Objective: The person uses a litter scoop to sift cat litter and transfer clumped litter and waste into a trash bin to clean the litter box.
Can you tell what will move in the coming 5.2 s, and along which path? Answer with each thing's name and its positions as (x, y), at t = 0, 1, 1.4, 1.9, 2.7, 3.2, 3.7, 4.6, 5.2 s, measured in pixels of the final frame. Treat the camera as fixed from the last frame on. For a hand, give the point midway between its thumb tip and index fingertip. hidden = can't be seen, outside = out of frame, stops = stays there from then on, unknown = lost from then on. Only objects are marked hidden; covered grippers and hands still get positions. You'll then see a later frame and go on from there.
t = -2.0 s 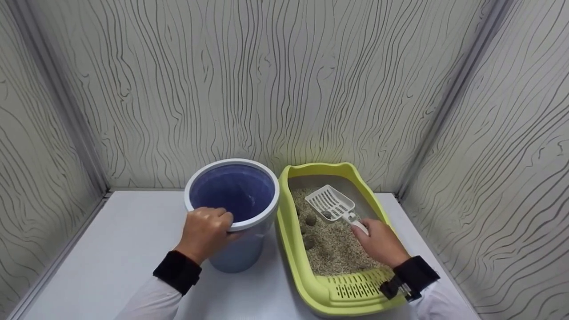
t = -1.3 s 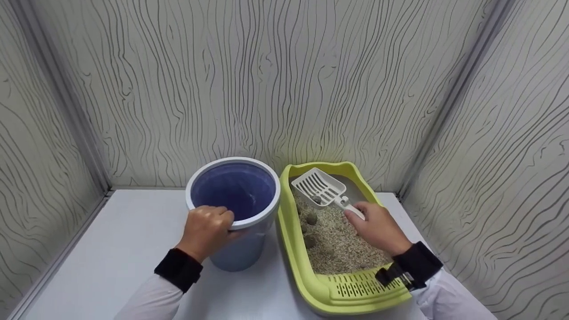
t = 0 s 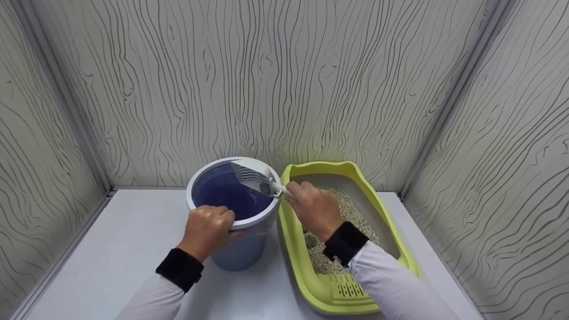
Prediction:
white slotted litter scoop: (258, 179) (277, 166) (320, 171) (346, 204) (334, 233) (328, 228) (323, 224) (320, 218) (318, 217)
right hand: (294, 203) (314, 200) (352, 206) (379, 232) (363, 249) (351, 245) (345, 240) (339, 237) (338, 236)

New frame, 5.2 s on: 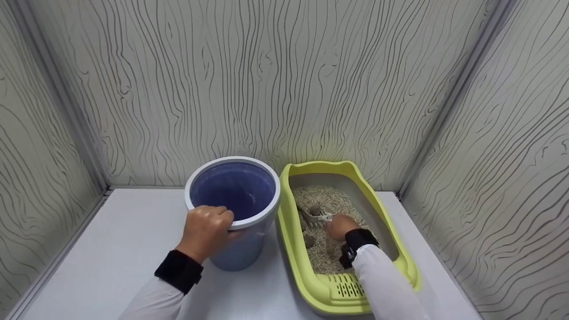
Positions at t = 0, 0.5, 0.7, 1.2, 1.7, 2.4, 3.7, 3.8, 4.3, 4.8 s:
white slotted litter scoop: (317, 217) (328, 199) (329, 197) (334, 190) (338, 190) (335, 196) (327, 210) (326, 212) (338, 199) (334, 199)
round gray litter clump: (316, 211) (323, 197) (324, 192) (327, 185) (332, 187) (329, 204) (324, 210) (323, 209) (338, 197) (335, 196)
right hand: (337, 236) (349, 231) (351, 230) (357, 226) (363, 223) (362, 233) (355, 239) (355, 240) (364, 236) (360, 234)

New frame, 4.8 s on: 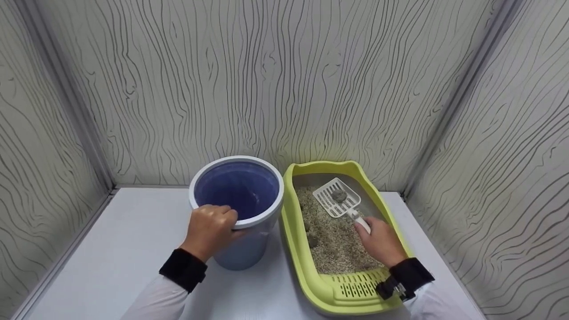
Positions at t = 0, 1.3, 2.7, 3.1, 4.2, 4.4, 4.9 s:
white slotted litter scoop: (338, 199) (338, 201) (260, 170) (258, 170) (340, 176) (344, 192) (335, 208)
round gray litter clump: (339, 196) (339, 198) (258, 207) hidden hidden hidden hidden
right hand: (364, 234) (366, 236) (298, 198) (299, 198) (370, 209) (375, 221) (363, 230)

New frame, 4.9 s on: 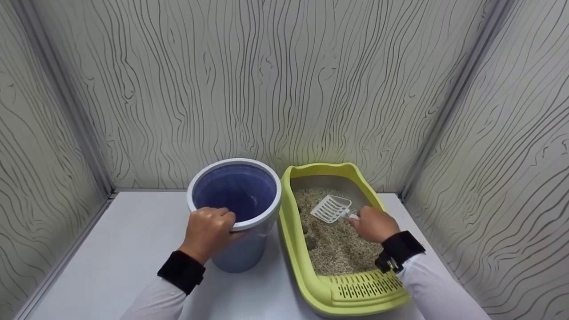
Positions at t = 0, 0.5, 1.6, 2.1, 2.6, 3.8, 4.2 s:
white slotted litter scoop: (333, 210) (319, 215) (317, 198) (336, 190) (340, 192) (332, 203) (330, 204)
gray litter clump: hidden hidden (308, 199) (323, 189) (329, 191) (324, 198) (323, 201)
right hand: (361, 231) (345, 232) (338, 226) (357, 222) (363, 229) (361, 236) (358, 239)

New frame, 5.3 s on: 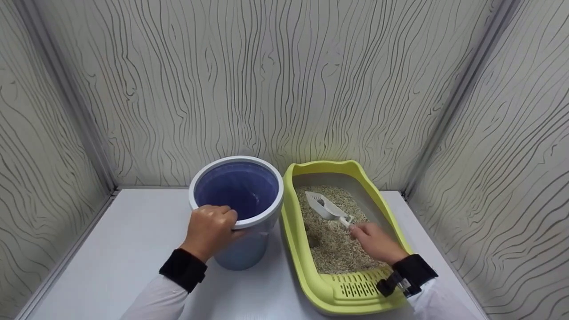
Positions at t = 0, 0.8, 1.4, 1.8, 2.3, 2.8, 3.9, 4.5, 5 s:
white slotted litter scoop: (326, 208) (336, 199) (333, 208) (333, 210) (335, 202) (329, 185) (264, 169) (260, 167) (290, 159)
gray litter clump: (321, 203) (329, 209) (327, 211) (327, 215) (328, 208) (322, 192) (265, 182) hidden hidden
right hand: (357, 241) (366, 236) (362, 239) (364, 241) (363, 234) (360, 218) (300, 199) (301, 197) (326, 197)

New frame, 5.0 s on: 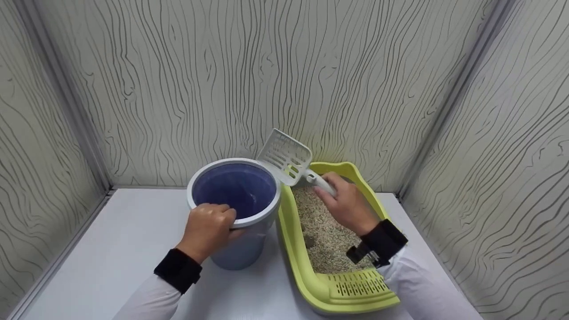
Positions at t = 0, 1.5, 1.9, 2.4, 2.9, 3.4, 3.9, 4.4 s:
white slotted litter scoop: (287, 159) (369, 184) (361, 188) (362, 189) (363, 191) (359, 199) (357, 207) (355, 187)
left hand: (246, 235) (297, 283) (312, 279) (317, 279) (312, 277) (304, 272) (297, 265) (295, 261)
right hand: (323, 197) (394, 220) (386, 223) (389, 225) (389, 226) (387, 235) (384, 244) (380, 220)

